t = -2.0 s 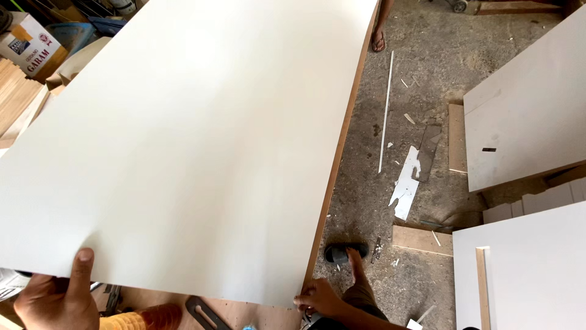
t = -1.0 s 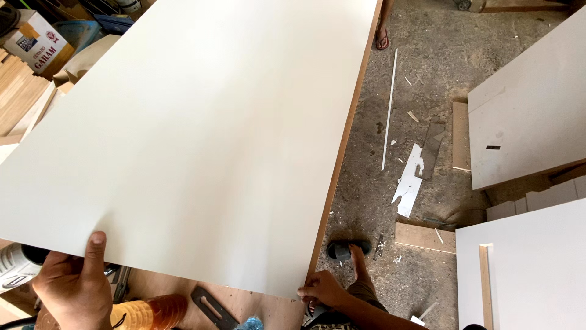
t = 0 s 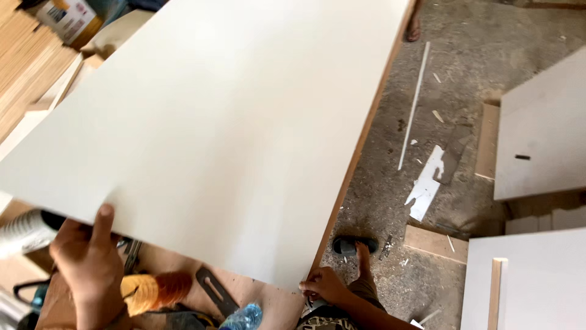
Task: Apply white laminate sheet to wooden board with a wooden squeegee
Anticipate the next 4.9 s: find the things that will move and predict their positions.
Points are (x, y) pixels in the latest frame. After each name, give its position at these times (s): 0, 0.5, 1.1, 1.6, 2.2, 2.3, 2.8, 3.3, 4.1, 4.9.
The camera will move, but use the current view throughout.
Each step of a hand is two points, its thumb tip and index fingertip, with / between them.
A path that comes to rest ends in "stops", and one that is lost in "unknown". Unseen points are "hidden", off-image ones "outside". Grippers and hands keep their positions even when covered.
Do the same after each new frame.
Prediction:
white laminate sheet: (236, 124) (253, 133) (264, 119) (265, 121) (268, 118) (245, 158) stops
left hand: (107, 205)/(108, 203) (115, 195)/(103, 223) (147, 208)/(151, 213) (165, 212)/(167, 217) (160, 224)/(148, 224) (173, 200)/(161, 202) (275, 178)/(269, 175) (319, 142)/(290, 145) (260, 78)/(241, 83) (226, 132)/(208, 144)
right hand: (298, 285)/(303, 290) (305, 284)/(307, 286) (313, 283)/(317, 286) (311, 283)/(315, 289) (314, 286)/(325, 296) (313, 284)/(328, 296) (314, 193)/(309, 184) (322, 115)/(334, 88) (264, 73)/(269, 52) (229, 120)/(211, 102)

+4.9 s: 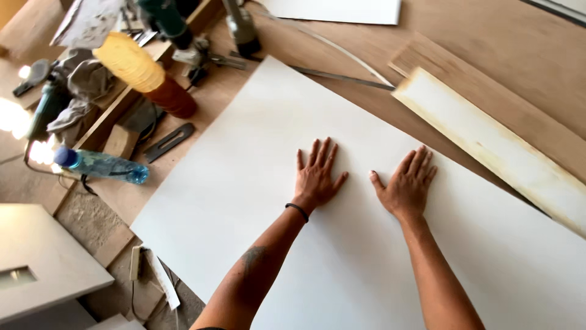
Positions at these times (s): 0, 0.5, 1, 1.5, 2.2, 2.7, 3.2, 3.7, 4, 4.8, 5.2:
left hand: (347, 173)/(337, 145) (267, 93)/(261, 76) (270, 130)/(262, 107) (257, 248)/(245, 222) (184, 203)/(169, 190) (153, 324)/(147, 311) (140, 258)/(132, 247) (174, 202)/(155, 188) (167, 205)/(158, 190) (272, 150)/(254, 118) (273, 146)/(257, 119)
right hand: (372, 178)/(413, 153) (269, 94)/(278, 71) (278, 79)/(291, 57) (295, 243)/(324, 209) (170, 172)/(185, 136) (237, 293)/(255, 251) (139, 224)/(152, 189) (247, 224)/(278, 196) (161, 187)/(185, 153) (434, 221)/(488, 240) (273, 98)/(302, 75)

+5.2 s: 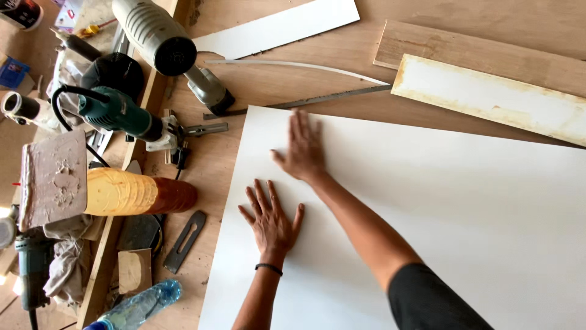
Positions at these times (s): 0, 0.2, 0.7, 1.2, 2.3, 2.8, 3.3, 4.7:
left hand: (302, 205)/(270, 182) (297, 205)/(269, 184) (289, 201)/(266, 181) (499, 196)/(482, 155) outside outside outside outside
right hand: (276, 153)/(295, 117) (247, 146)/(263, 112) (553, 188)/outside outside outside outside outside outside

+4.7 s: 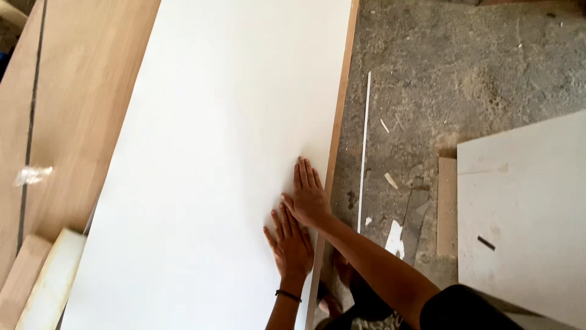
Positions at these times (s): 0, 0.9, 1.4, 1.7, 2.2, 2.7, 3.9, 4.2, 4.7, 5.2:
left hand: (303, 228)/(288, 207) (321, 60)/(310, 42) outside outside (212, 45)/(182, 55) outside outside outside outside outside
right hand: (282, 194)/(296, 164) (309, 34)/(328, 14) outside outside outside outside outside outside outside outside

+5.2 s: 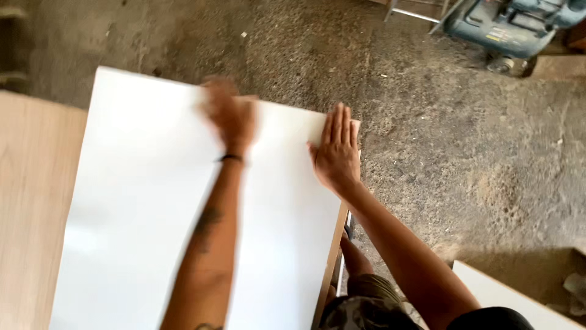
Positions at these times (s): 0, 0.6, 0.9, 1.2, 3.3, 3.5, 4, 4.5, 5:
left hand: (246, 101)/(223, 78) (141, 291)/(103, 308) (103, 329)/outside (90, 298)/(51, 305) (92, 230)/(50, 244) (143, 130)/(97, 130) (331, 134)/(318, 102) outside outside
right hand: (308, 140)/(331, 113) (285, 167)/(303, 130) (203, 162)/(200, 117) (113, 98)/(120, 49) (286, 115)/(315, 77) (290, 108)/(317, 76) (326, 87)/(339, 66) (306, 150)/(318, 113) outside

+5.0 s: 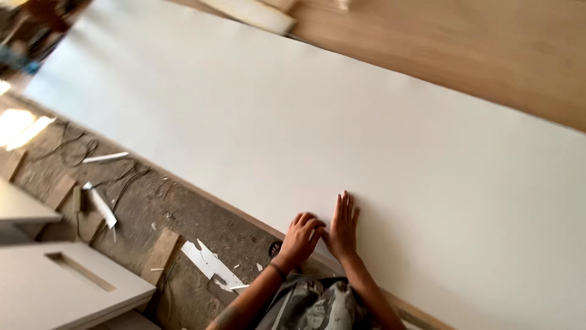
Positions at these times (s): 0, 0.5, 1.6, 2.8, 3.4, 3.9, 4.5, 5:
wooden squeegee with black edge: hidden hidden hidden (15, 10) (15, 10) (20, 19) outside outside
left hand: (322, 229)/(323, 228) (179, 245)/(180, 248) outside outside (21, 27)/(29, 36) (19, 33)/(27, 39) outside outside
right hand: (315, 224)/(338, 197) (177, 253)/(181, 205) outside outside outside outside outside outside

